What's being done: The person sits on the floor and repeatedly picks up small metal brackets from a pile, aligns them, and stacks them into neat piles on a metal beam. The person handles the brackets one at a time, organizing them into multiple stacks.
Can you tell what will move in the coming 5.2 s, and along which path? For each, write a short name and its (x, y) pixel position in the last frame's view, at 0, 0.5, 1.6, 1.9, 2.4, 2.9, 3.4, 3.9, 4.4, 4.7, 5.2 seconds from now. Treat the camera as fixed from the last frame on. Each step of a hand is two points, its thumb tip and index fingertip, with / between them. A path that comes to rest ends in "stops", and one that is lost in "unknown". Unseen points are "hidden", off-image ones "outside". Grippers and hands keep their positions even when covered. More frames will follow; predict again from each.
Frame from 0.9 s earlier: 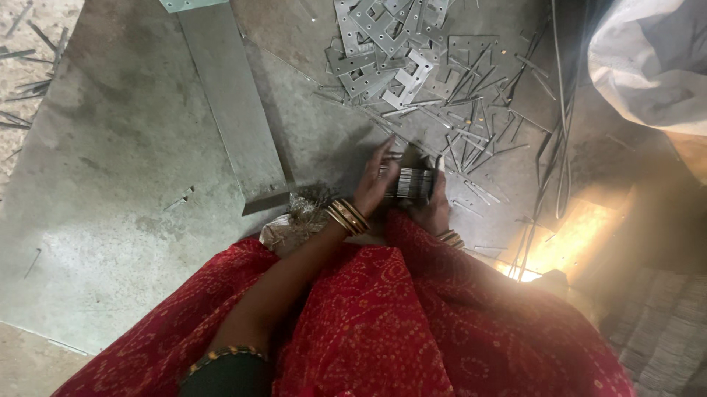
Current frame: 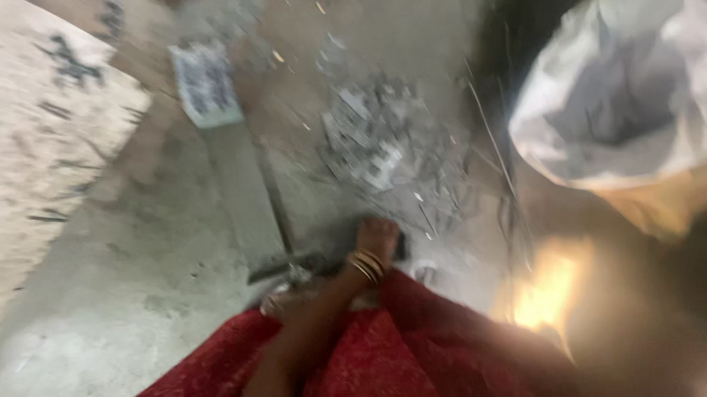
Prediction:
stack of E-shaped metal brackets: (392, 244) (391, 246) (215, 123) stops
pile of loose metal brackets: (378, 135) (378, 135) (378, 135) (378, 135) (367, 135) (367, 139) (380, 168) (383, 162) stops
E-shaped metal bracket: hidden (246, 46) (246, 46) (246, 46) (246, 46) (246, 46) (246, 46) (265, 38) (278, 48) (290, 37) (295, 77)
E-shaped metal bracket: (331, 55) (331, 55) (331, 55) (331, 55) (331, 55) (331, 55) (331, 55) (328, 58) (339, 74) (353, 87) (345, 105)
E-shaped metal bracket: hidden hidden hidden hidden hidden (343, 73) (343, 73) (343, 73) (343, 73) (343, 73) (354, 97)
left hand: (391, 237)/(392, 221) (391, 248)/(391, 232) (216, 135)/(215, 99) (232, 149)/(220, 97) (328, 198)/(327, 143) (336, 201)/(334, 151) (345, 218)/(340, 167) (271, 90)/(247, 62) (265, 91)/(255, 86) (280, 85)/(272, 76) (293, 120)/(289, 118)
right hand: (345, 340)/(310, 322) (358, 292)/(353, 280) (415, 242)/(412, 217) (424, 234)/(423, 211) (390, 137)/(389, 113) (369, 124)/(370, 95) (395, 148)/(396, 119) (354, 100)/(343, 75) (351, 87)/(351, 66) (357, 98)/(358, 82) (354, 126)/(355, 90)

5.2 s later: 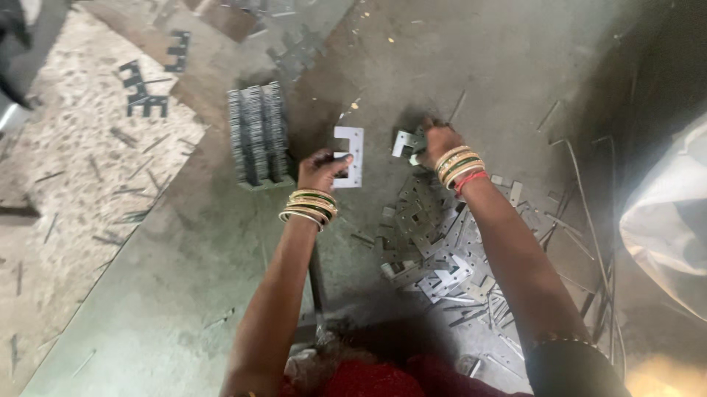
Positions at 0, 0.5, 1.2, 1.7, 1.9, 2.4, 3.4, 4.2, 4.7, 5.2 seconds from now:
E-shaped metal bracket: (349, 157) (344, 218) (439, 299) (412, 319) (411, 338) (415, 314) (383, 303) (374, 290) (381, 305) (372, 296)
E-shaped metal bracket: (409, 143) (411, 142) (465, 290) (450, 312) (429, 332) (416, 309) (383, 299) (374, 285) (381, 300) (372, 291)
E-shaped metal bracket: (420, 154) (415, 158) (478, 349) (455, 354) (446, 392) hidden hidden hidden hidden hidden
left hand: (350, 157)/(345, 153) (336, 213)/(345, 208) (439, 277)/(430, 272) (415, 262)/(442, 257) (416, 273)/(436, 243) (388, 248)/(434, 260) (381, 265)/(393, 262) (356, 251)/(375, 250) (362, 256)/(391, 265) (350, 252)/(376, 249)
right hand: (417, 160)/(424, 120) (415, 143)/(419, 121) (471, 285)/(468, 259) (479, 313)/(467, 288) (452, 308)/(441, 307) (464, 299)/(463, 277) (424, 197)/(445, 163) (421, 236)/(425, 219) (441, 201)/(436, 175) (425, 241)/(403, 224)

